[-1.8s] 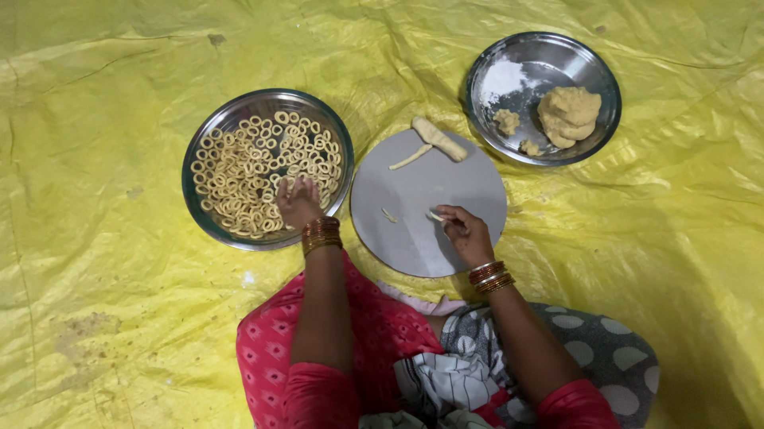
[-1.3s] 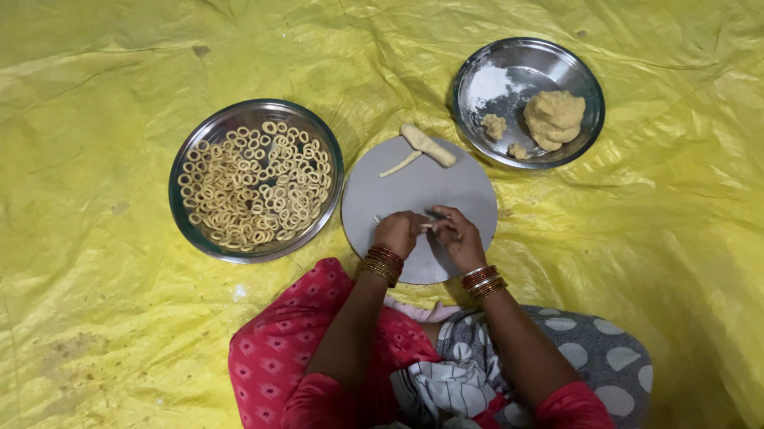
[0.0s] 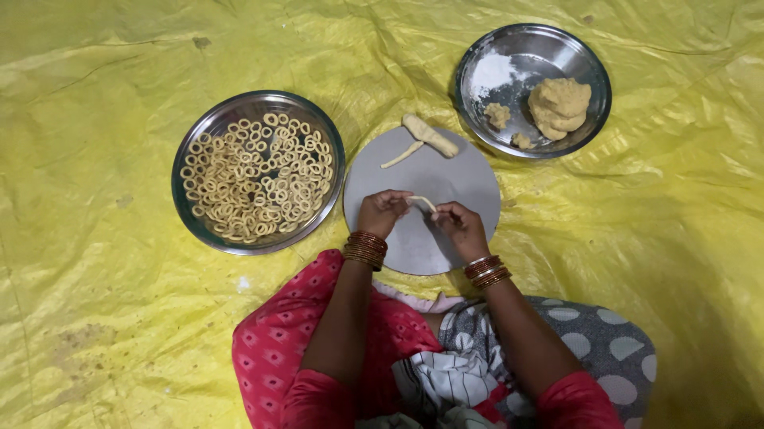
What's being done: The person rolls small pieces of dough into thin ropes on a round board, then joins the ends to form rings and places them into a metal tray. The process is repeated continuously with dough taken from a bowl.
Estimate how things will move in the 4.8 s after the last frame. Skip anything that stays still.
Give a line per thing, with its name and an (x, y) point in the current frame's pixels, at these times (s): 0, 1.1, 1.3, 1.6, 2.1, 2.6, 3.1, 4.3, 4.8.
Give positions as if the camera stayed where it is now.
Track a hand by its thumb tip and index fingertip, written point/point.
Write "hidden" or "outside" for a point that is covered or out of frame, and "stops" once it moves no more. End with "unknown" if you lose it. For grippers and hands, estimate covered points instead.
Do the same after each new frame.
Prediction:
thin dough rope: (423, 200) (416, 236) (417, 236) (415, 235) (412, 234) (411, 236) (418, 237) (430, 217) (430, 222)
left hand: (408, 202)/(413, 196) (403, 238)/(404, 227) (407, 249)/(404, 227) (413, 257)/(404, 225) (405, 227)/(405, 222) (401, 230)/(403, 222) (414, 265)/(406, 229) (406, 267)/(398, 239) (394, 252)/(393, 241)
right hand: (439, 219)/(435, 214) (458, 216)/(454, 205) (439, 223)/(435, 210) (417, 241)/(415, 223) (422, 240)/(422, 232) (422, 244)/(422, 238) (441, 235)/(435, 225) (435, 215)/(432, 206) (402, 208)/(399, 203)

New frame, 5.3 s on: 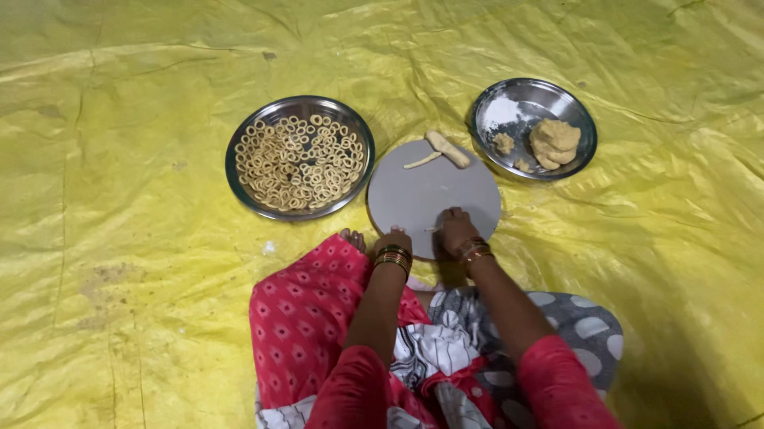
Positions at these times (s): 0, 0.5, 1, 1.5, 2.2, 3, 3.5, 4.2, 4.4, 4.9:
thin dough rope: (433, 229) (430, 231) hidden hidden (441, 224) (435, 224) (431, 216) (426, 205) (428, 229) (431, 209)
left hand: (404, 242)/(402, 232) (406, 257)/(398, 232) (405, 252)/(399, 233) (400, 252)/(395, 240) (401, 260)/(400, 226) (408, 246)/(398, 238) (399, 238)/(395, 229) stops
right hand: (444, 233)/(445, 215) (444, 227)/(443, 211) (444, 228)/(443, 208) (439, 222)/(440, 203) (431, 250)/(455, 213) (458, 238)/(453, 219) (404, 225)/(421, 191) (414, 205)/(444, 179) (413, 254)/(438, 221) (414, 221)/(450, 197)

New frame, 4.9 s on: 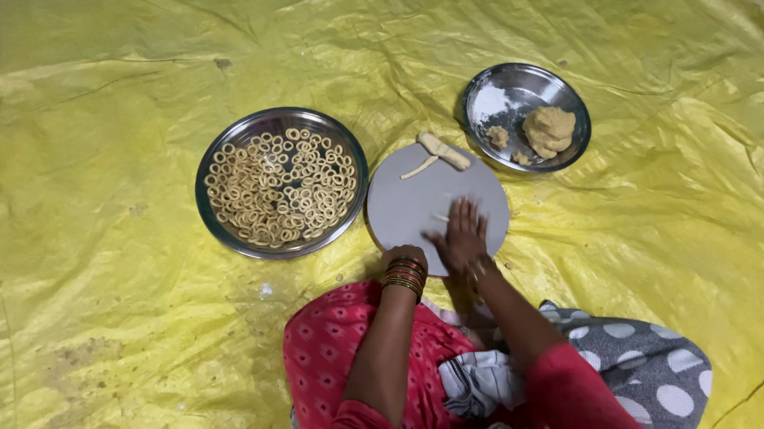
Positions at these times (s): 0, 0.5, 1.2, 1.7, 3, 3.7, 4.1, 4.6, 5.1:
thin dough rope: (443, 218) (440, 212) (428, 220) hidden (457, 243) (449, 235) (448, 232) (445, 236) (438, 241)
left hand: (418, 261)/(415, 262) (417, 261)/(414, 263) (419, 260)/(416, 260) (423, 261)/(419, 261) (390, 203)/(382, 186) (418, 240)/(422, 236) (423, 228)/(425, 219) (418, 228)/(414, 226) (409, 228)/(408, 232)
right hand: (428, 235)/(459, 202) (426, 220)/(458, 188) (418, 234)/(434, 197) (428, 254)/(437, 215) (422, 277)/(431, 242) (471, 240)/(473, 233) (472, 240)/(468, 230) (472, 240)/(467, 232) (470, 243)/(466, 226)

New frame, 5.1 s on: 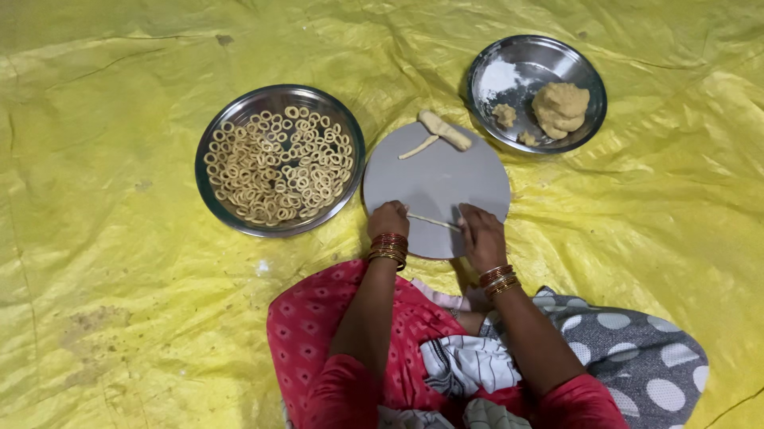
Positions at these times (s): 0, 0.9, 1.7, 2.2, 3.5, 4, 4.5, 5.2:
thin dough rope: (433, 222) (446, 231) (444, 208) (421, 214) (431, 217) (428, 222) (462, 207) (462, 204)
left hand: (405, 207)/(405, 211) (288, 173)/(283, 159) (357, 172)/(353, 166) (351, 169)/(346, 162) (357, 172)/(354, 166) (360, 174)/(356, 167) (361, 173)/(357, 166) (368, 175)/(365, 170)
right hand: (465, 225)/(463, 207) (383, 251)/(408, 210) (393, 212)/(422, 179) (400, 251)/(427, 212) (414, 253)/(445, 215) (408, 257)/(439, 218) (494, 192)/(521, 169) (454, 218)/(492, 191)

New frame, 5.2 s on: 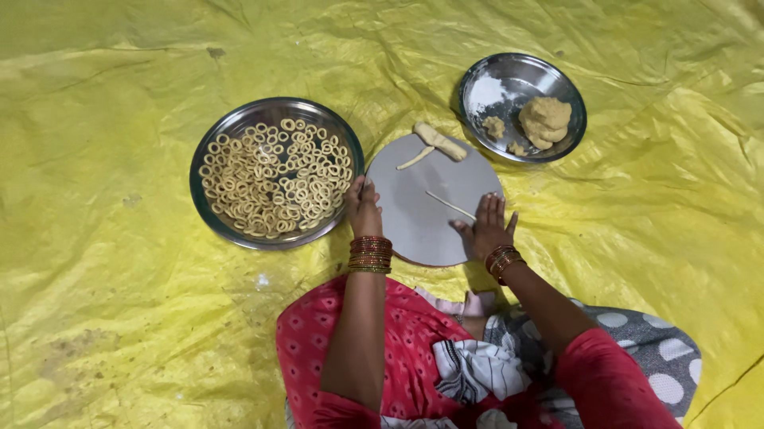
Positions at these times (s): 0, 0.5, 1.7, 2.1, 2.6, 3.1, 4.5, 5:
thin dough rope: (456, 209) (454, 210) (453, 224) (453, 220) (458, 216) (454, 213) (443, 228) (440, 226)
left hand: (369, 181)/(363, 177) (375, 183)/(369, 179) (380, 181)/(376, 177) stops
right hand: (452, 222)/(486, 195) (446, 226)/(482, 199) (467, 265)/(493, 230) (446, 254)/(470, 218) (443, 240)/(473, 213) (439, 240)/(470, 212) (459, 264)/(482, 227) (441, 271)/(466, 233)

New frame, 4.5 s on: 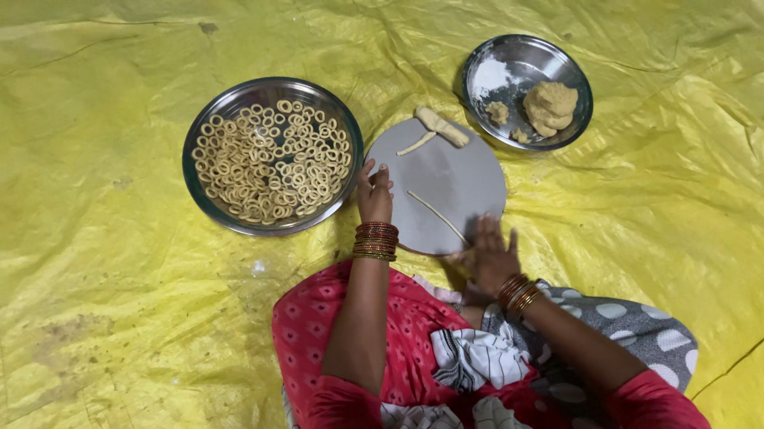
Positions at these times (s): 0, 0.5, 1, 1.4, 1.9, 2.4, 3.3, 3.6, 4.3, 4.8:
thin dough rope: (441, 217) (438, 215) (450, 205) (460, 203) (458, 199) (449, 202) (409, 193) (410, 201) (413, 217) (416, 229)
left hand: (384, 167)/(373, 162) (382, 167)/(373, 162) (382, 168)/(372, 161) (381, 167)/(372, 161) (382, 166)/(372, 160) (380, 164)/(373, 157) (348, 159)/(341, 151) (348, 161)/(344, 153) (361, 165)/(351, 155) (383, 201)/(388, 197)
right hand: (456, 254)/(480, 217) (439, 260)/(464, 223) (440, 246)/(476, 214) (466, 241)/(502, 213) (460, 242)/(491, 211) (452, 257)/(474, 220) (394, 226)/(420, 189) (384, 209)/(411, 175) (386, 226)/(401, 188) (451, 236)/(447, 222)

